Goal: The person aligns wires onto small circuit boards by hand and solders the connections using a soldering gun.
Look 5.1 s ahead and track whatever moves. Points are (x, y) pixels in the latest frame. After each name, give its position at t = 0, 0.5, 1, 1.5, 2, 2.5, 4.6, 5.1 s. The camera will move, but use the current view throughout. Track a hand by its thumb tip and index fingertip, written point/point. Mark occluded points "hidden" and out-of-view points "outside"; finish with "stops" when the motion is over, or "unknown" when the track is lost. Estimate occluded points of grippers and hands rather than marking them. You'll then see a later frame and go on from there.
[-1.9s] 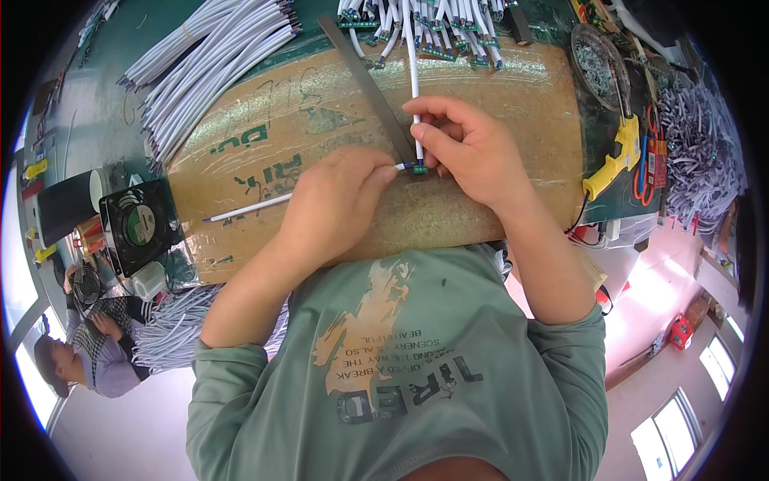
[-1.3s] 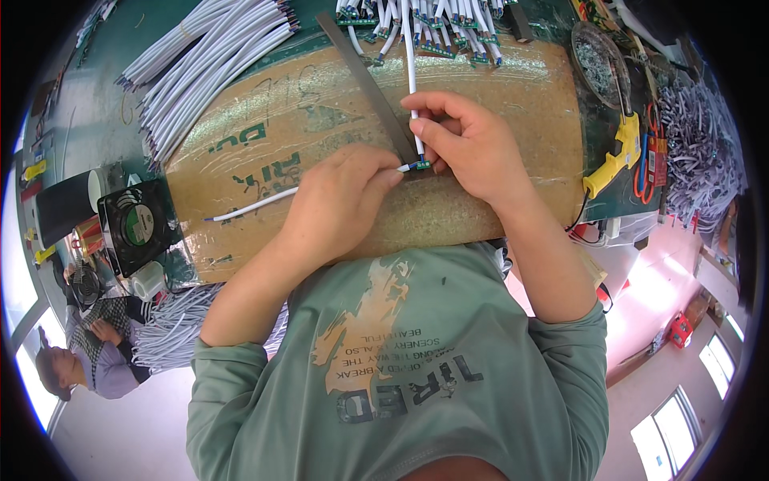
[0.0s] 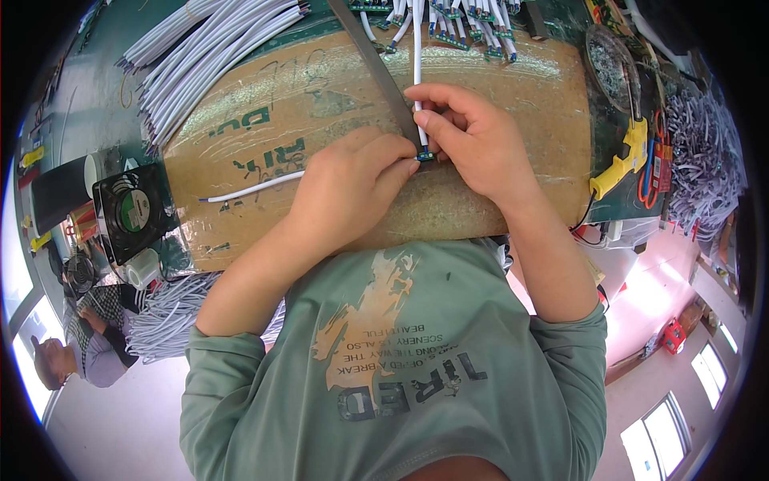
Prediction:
yellow soldering gun: (634, 143) (634, 143) (634, 143) (635, 147) (605, 210) (548, 243) stops
right hand: (422, 118)/(410, 99) (419, 120)/(410, 99) (616, 151)/(615, 152) (611, 168)/(618, 179) (586, 251)/(571, 188) (517, 279)/(512, 231) (521, 272)/(514, 241) (519, 272)/(511, 224)

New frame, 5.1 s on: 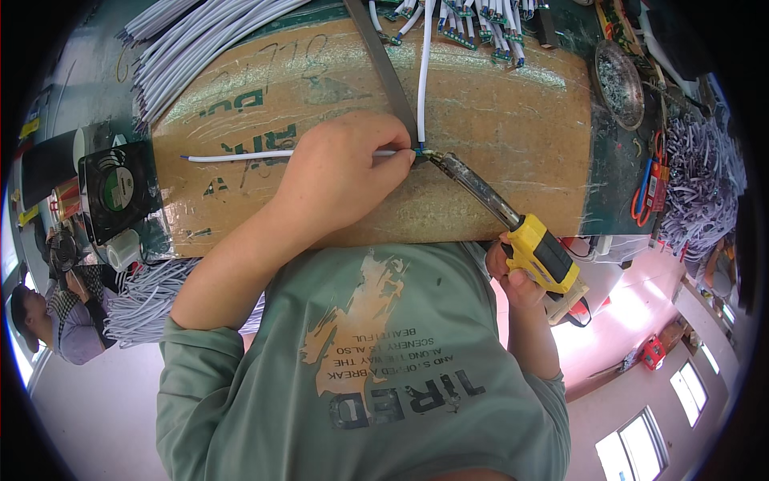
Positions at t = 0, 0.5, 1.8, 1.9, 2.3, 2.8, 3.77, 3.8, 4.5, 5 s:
yellow soldering gun: (536, 247) (568, 249) (502, 170) (482, 170) (487, 151) (535, 214) (529, 220) (529, 220) (535, 220) (603, 194)
long white cable with green circuit board: (424, 63) (424, 63) (468, 76) (464, 81) (465, 75) (478, 90) (480, 91) (480, 91) (479, 90) (485, 97)
short white wire: (288, 153) (288, 154) (264, 170) (267, 168) (269, 162) stops
left hand: (403, 156)/(396, 146) (402, 158)/(396, 146) (386, 138)/(379, 128) (386, 133)/(378, 124) (391, 127)/(384, 119) (393, 126)/(387, 116) (393, 127)/(387, 118) (393, 127)/(386, 117) (392, 127)/(386, 118) (387, 129)/(380, 119)
right hand: (506, 279)/(501, 230) (542, 290)/(528, 222) (450, 207)/(461, 158) (445, 211)/(457, 162) (454, 204)/(462, 152) (503, 259)/(502, 236) (498, 261)/(496, 254) (498, 261)/(496, 253) (512, 271)/(502, 208) (591, 235)/(553, 180)

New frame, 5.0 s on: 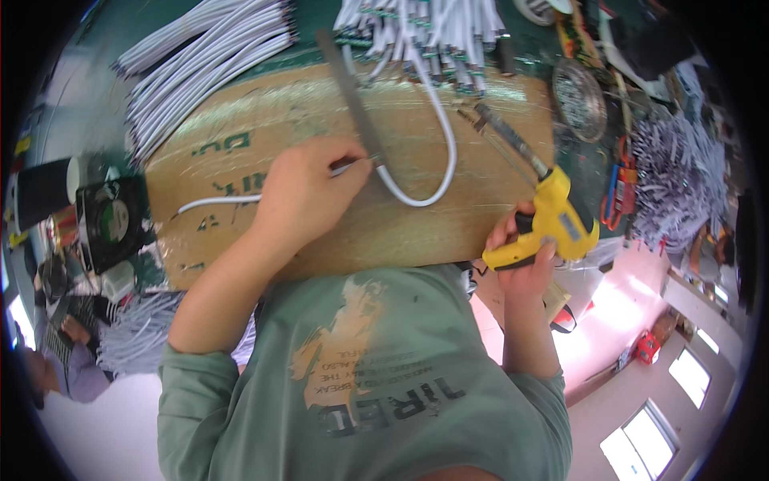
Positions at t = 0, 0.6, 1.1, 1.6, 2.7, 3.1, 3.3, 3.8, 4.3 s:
yellow soldering gun: (555, 209) (603, 157) stops
long white cable with green circuit board: (448, 130) (449, 153) (449, 143) (706, 110) (301, 49) (256, 38) (273, 20) (341, 46) (373, 95)
short white wire: (256, 198) (301, 249) (302, 266) (413, 443) (465, 168) (465, 185) (467, 185) (466, 182) (488, 184)
left hand: (361, 167)/(354, 158) (392, 164)/(393, 129) (455, 116)/(441, 106) unknown
right hand: (555, 246)/(518, 199) (600, 175)/(584, 168) (592, 213)/(598, 202) (337, 335)/(295, 256) (455, 176)/(444, 162) (456, 191)/(446, 177) (457, 193)/(448, 180) (457, 191)/(445, 176) (416, 192)/(415, 168)

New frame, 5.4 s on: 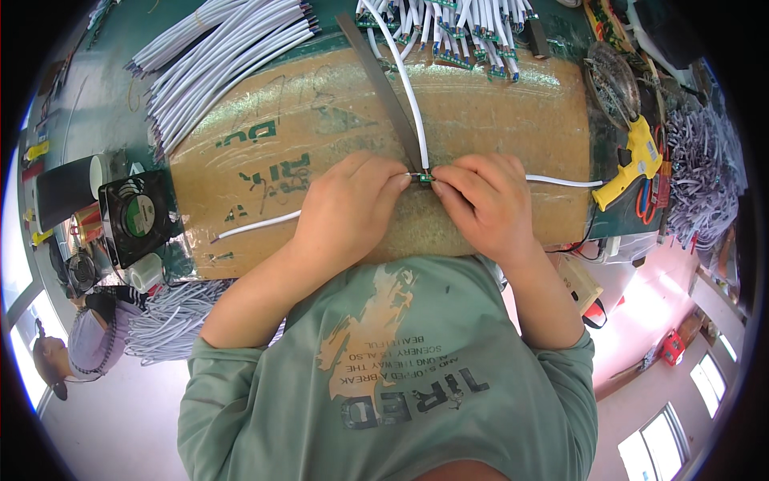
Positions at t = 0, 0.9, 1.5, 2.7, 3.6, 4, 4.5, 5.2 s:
yellow soldering gun: (642, 149) (642, 149) (642, 149) (627, 194) (550, 253) stops
short white wire: (296, 215) (300, 213) (299, 211) (293, 196) (295, 192) stops
right hand: (442, 189)/(442, 175) (444, 187)/(442, 175) (444, 190)/(442, 173) (607, 236)/(604, 195) (532, 294)/(517, 247) (531, 288)/(516, 249) stops

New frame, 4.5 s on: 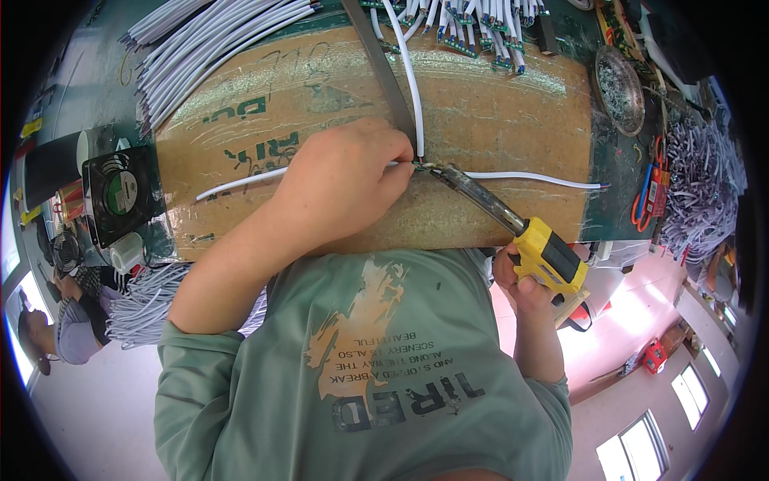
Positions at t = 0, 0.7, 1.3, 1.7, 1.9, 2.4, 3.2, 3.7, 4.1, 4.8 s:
yellow soldering gun: (544, 250) (542, 249) (564, 250) (574, 226) (573, 221) (571, 219) (655, 266) (549, 158) (529, 208) (530, 212)
long white cable with green circuit board: (407, 66) (407, 66) (407, 66) (407, 66) (407, 66) (407, 66) (410, 104) (425, 142) stops
short white wire: (514, 174) (514, 174) (514, 174) (514, 174) (514, 174) (514, 174) (557, 204) (498, 101) (504, 101) (505, 100)
short white wire: (282, 172) (283, 171) (283, 171) (284, 171) (284, 172) (283, 173) (443, 232) (228, 210) (253, 190) (258, 186)
right hand: (525, 290)/(510, 242) (522, 286)/(508, 240) (544, 293)/(524, 228) (551, 272)/(530, 208) (548, 265)/(528, 200) (546, 265)/(528, 198) (605, 296)/(608, 205) (517, 213)/(503, 144) (502, 273)/(495, 232) (500, 268)/(496, 219)

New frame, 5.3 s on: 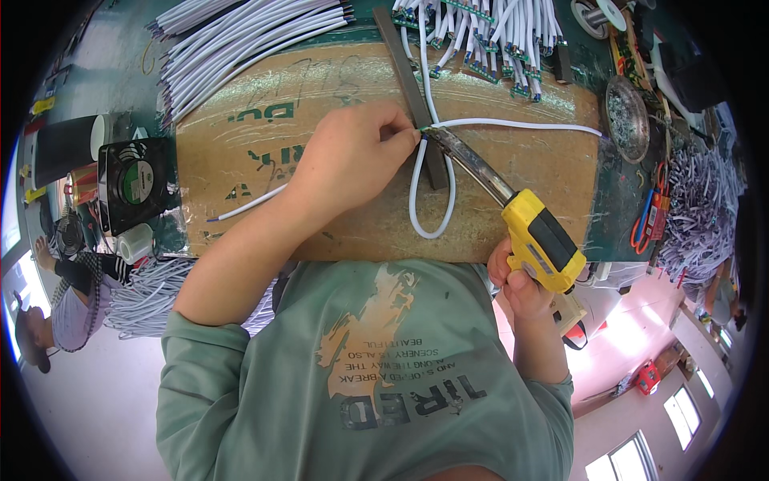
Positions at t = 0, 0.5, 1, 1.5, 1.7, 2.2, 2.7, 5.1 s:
yellow soldering gun: (536, 231) (543, 232) (556, 233) (640, 218) (652, 213) (636, 194) (636, 200) (637, 213)
long white cable with green circuit board: (448, 161) (449, 160) (447, 159) (447, 145) (449, 133) (453, 126) (491, 126) hidden
short white wire: (519, 124) (519, 125) (519, 123) (533, 166) (540, 172) (533, 218) (549, 243) hidden
short white wire: (282, 188) (281, 190) (277, 192) (281, 201) (283, 200) (266, 218) (411, 298) hidden
left hand: (412, 136)/(401, 134) (410, 137)/(399, 136) (408, 138)/(398, 134) (431, 196)/(417, 166) (436, 206)/(424, 170) (418, 247)/(426, 220) (431, 298)/(450, 291) (368, 199)/(372, 182)
right hand: (503, 281)/(501, 232) (517, 285)/(506, 219) (533, 284)/(516, 218) (640, 253)/(612, 199) (649, 237)/(626, 200) (636, 210)/(615, 201) (625, 231)/(625, 225) unknown

